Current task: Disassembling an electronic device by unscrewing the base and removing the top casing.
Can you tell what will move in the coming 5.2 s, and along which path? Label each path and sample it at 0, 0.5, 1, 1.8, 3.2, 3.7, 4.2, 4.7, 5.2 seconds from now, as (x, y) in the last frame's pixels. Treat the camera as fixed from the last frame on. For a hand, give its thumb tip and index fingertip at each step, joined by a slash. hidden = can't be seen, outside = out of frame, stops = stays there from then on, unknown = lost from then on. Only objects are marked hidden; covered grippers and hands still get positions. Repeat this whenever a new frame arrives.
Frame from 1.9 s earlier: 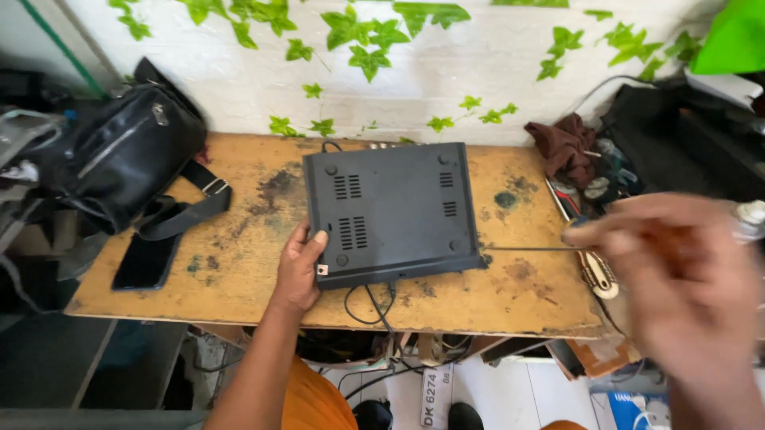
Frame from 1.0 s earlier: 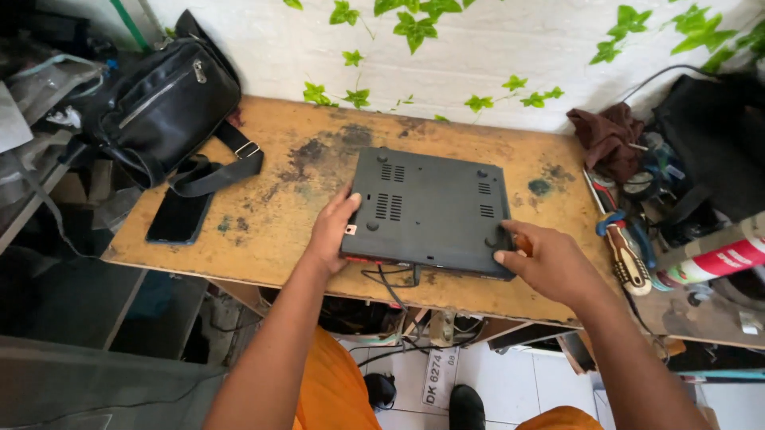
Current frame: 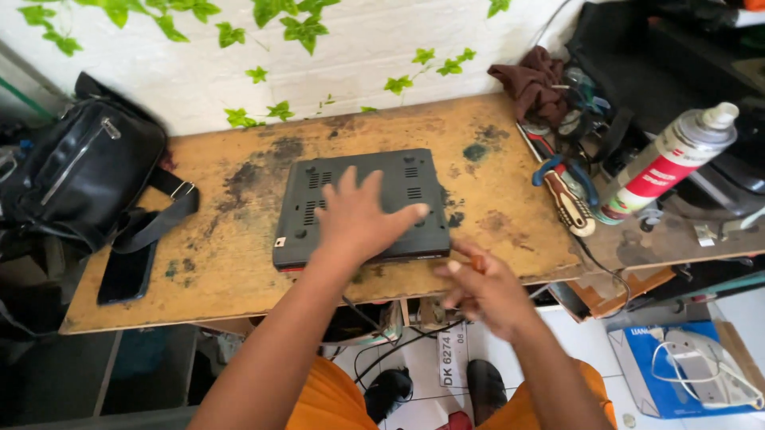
dark gray vented base panel: (361, 205) (371, 205) (369, 203) (361, 213) (356, 198) (365, 199) (378, 199) (381, 176) (371, 184)
black device casing with front panel: (371, 258) (392, 255) (396, 253) (367, 265) (366, 252) (369, 252) (363, 256) (369, 232) (375, 242)
long screwdriver with orange handle: (477, 265) (446, 283) (446, 282) (467, 260) hidden hidden hidden (473, 191) (469, 199)
left hand: (424, 205)/(377, 174) (473, 217)/(410, 172) (467, 211)/(410, 168) (293, 271)/(275, 239) (284, 252)/(270, 224) (282, 253)/(274, 226) (283, 251)/(269, 224) (288, 253)/(267, 225) (292, 253)/(275, 229)
right hand: (450, 262)/(455, 242) (431, 253)/(448, 226) (431, 255)/(442, 232) (439, 253)/(449, 233) (447, 199)/(452, 202) (420, 151)/(425, 152) (429, 147)/(433, 154) (429, 142)/(430, 141) (425, 137)/(431, 142)

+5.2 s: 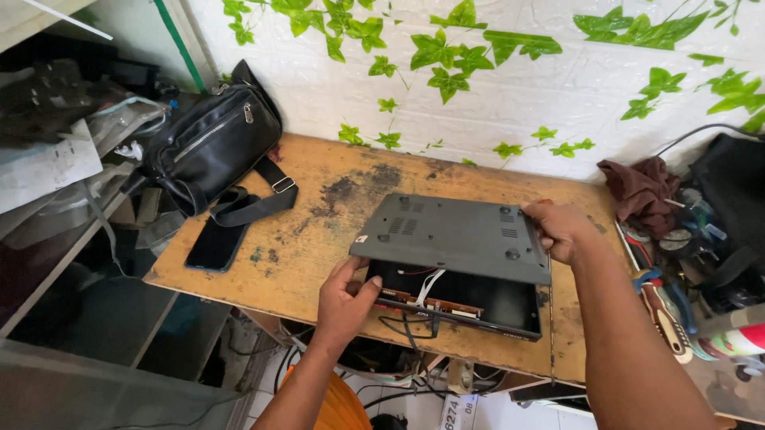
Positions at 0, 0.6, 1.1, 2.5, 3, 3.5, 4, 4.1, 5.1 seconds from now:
dark gray vented base panel: (454, 234) (450, 233) (461, 225) (468, 219) (460, 218) (445, 245) (439, 244) (439, 239) (493, 174)
black device casing with front panel: (457, 295) (453, 296) (452, 291) (445, 277) (453, 287) (444, 307) (443, 305) (443, 303) (452, 290)
long screwdriver with orange handle: (551, 281) (549, 277) (561, 278) (549, 293) (549, 296) (550, 306) (559, 291) (551, 267) hidden
left hand: (375, 279)/(362, 251) (371, 277)/(366, 258) (371, 279)/(367, 258) (358, 287)/(365, 256) (358, 277)/(365, 251) (354, 275)/(360, 249) (351, 277)/(343, 236) (352, 277)/(346, 236) (360, 269)/(369, 247)
right hand: (524, 208)/(527, 214) (535, 202)/(544, 213) (555, 205)/(564, 217) (549, 223)/(548, 237) (552, 221)/(544, 230) (547, 247)/(539, 231) (532, 263)/(532, 236) (537, 259)/(532, 233) (555, 225)/(570, 252)

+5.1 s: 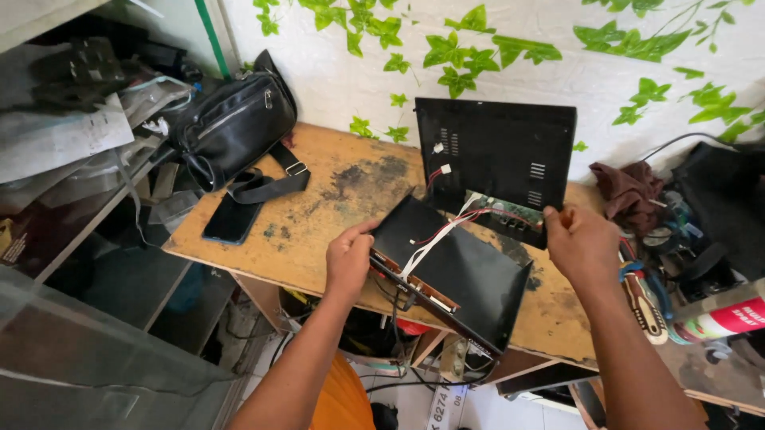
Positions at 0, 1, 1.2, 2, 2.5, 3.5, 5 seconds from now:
dark gray vented base panel: (495, 165) (473, 207) (475, 204) (500, 183) (498, 188) (486, 184) (483, 180)
black device casing with front panel: (452, 272) (465, 282) (464, 280) (468, 283) (465, 282) (470, 291) (473, 295)
long screwdriver with orange handle: hidden hidden (547, 233) (556, 241) (555, 244) (549, 243) (612, 372)
left hand: (372, 242)/(380, 224) (390, 264)/(396, 261) (391, 271)/(395, 267) (396, 280)/(398, 271) (392, 273)/(389, 249) (414, 189)/(415, 188) (401, 188)/(402, 188)
right hand: (549, 212)/(562, 238) (559, 231)/(576, 246) (551, 233)/(568, 249) (542, 248)/(548, 252) (535, 255)/(534, 246) (530, 245)/(532, 239) (518, 347)/(520, 332)

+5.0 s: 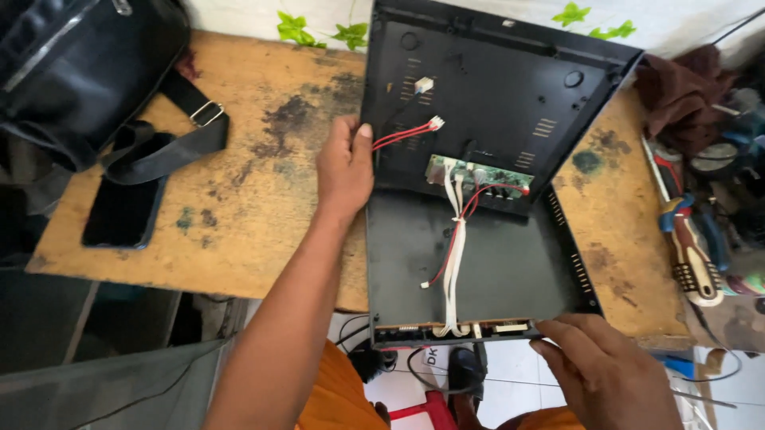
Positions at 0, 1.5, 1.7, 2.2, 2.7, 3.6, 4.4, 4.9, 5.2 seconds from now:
dark gray vented base panel: (484, 105) (489, 99) (489, 87) (466, 99) (452, 83) (453, 151) (398, 102) (398, 96) (373, 87)
black device casing with front panel: (472, 263) (469, 257) (468, 253) (456, 267) (444, 261) (450, 254) (450, 249) (450, 257) (437, 258)
long screwdriver with orange handle: (675, 392) (668, 368) (667, 368) hidden hidden hidden hidden (583, 190) (573, 195)
left hand: (364, 129)/(365, 127) (360, 122)/(362, 113) (356, 119)/(356, 109) (348, 130)/(351, 128) (333, 127)/(333, 118) (343, 161)/(361, 142) (321, 159)/(324, 137) (318, 159)/(317, 150) (323, 154)/(318, 145)
right hand: (538, 347)/(541, 326) (528, 335)/(530, 321) (528, 336)/(527, 323) (527, 330)/(532, 330) (513, 330)/(521, 330) (510, 326)/(516, 324) (549, 270)/(542, 256) (491, 179)/(489, 188) (485, 176)/(483, 185)

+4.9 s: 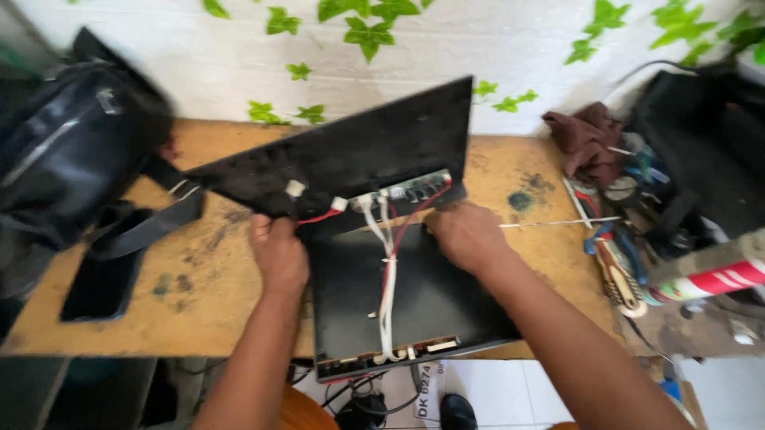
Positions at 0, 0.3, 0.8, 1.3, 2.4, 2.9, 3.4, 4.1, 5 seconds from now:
dark gray vented base panel: (353, 161) (329, 156) (325, 157) (330, 159) (333, 160) (331, 163) (333, 163) (330, 163) (342, 168)
long screwdriver with orange handle: (514, 226) (509, 231) (590, 261) hidden (729, 401) (744, 421) (762, 423) (754, 414) (724, 395)
left hand: (286, 220)/(284, 212) (289, 215)/(284, 208) (292, 215)/(277, 193) (292, 233)/(276, 209) (293, 217)/(287, 200) (285, 217)/(275, 212) (288, 216)/(277, 204) (283, 218)/(276, 204) (298, 214)/(294, 198)
right hand: (437, 224)/(439, 232) (434, 221)/(434, 229) (500, 233)/(502, 237) (733, 346)/(730, 340) (606, 317)/(605, 329) (625, 331)/(619, 339) (643, 324)/(629, 320) (629, 290)/(620, 290) (599, 292)/(596, 291)

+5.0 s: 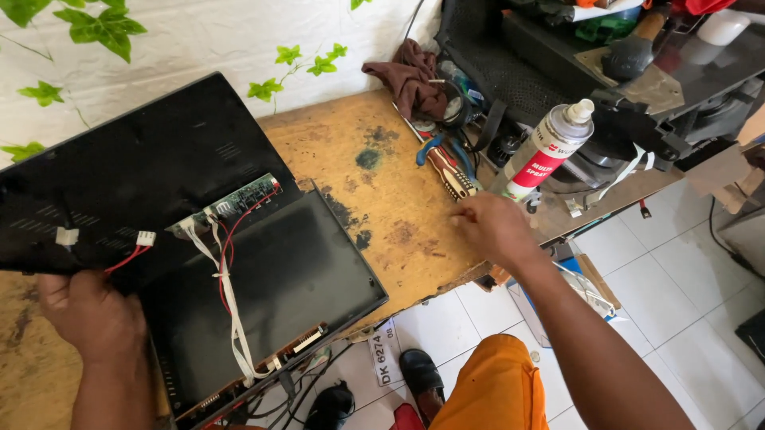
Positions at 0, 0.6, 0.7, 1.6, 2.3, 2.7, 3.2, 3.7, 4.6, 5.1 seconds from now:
dark gray vented base panel: (143, 189) (148, 188) (148, 186) (147, 184) (206, 185) (207, 175) (194, 164) (211, 162) (212, 178) (215, 168)
black device casing with front panel: (259, 302) (259, 302) (259, 302) (259, 302) (254, 301) (258, 299) (259, 297) (265, 298) (270, 306) (275, 314)
long screwdriver with orange handle: (562, 268) (512, 238) (516, 245) (527, 257) (417, 278) (416, 277) (418, 277) (419, 279) (422, 281) (427, 282)
left hand: (108, 260)/(87, 244) (108, 268)/(97, 260) (105, 270)/(100, 260) (119, 281)/(124, 265) (118, 260)/(119, 252) (115, 253)/(119, 237) (105, 236)/(119, 232) (100, 234)/(113, 227) (100, 246)/(118, 223) (114, 229)/(136, 223)
right hand: (453, 219)/(452, 219) (426, 198)/(419, 201) (419, 198)/(419, 203) (424, 203)/(426, 200) (386, 280)/(387, 256) (386, 279)/(385, 271) (388, 279)/(389, 272) (390, 279)/(387, 272) (393, 283)/(384, 270) (397, 281)/(390, 269)

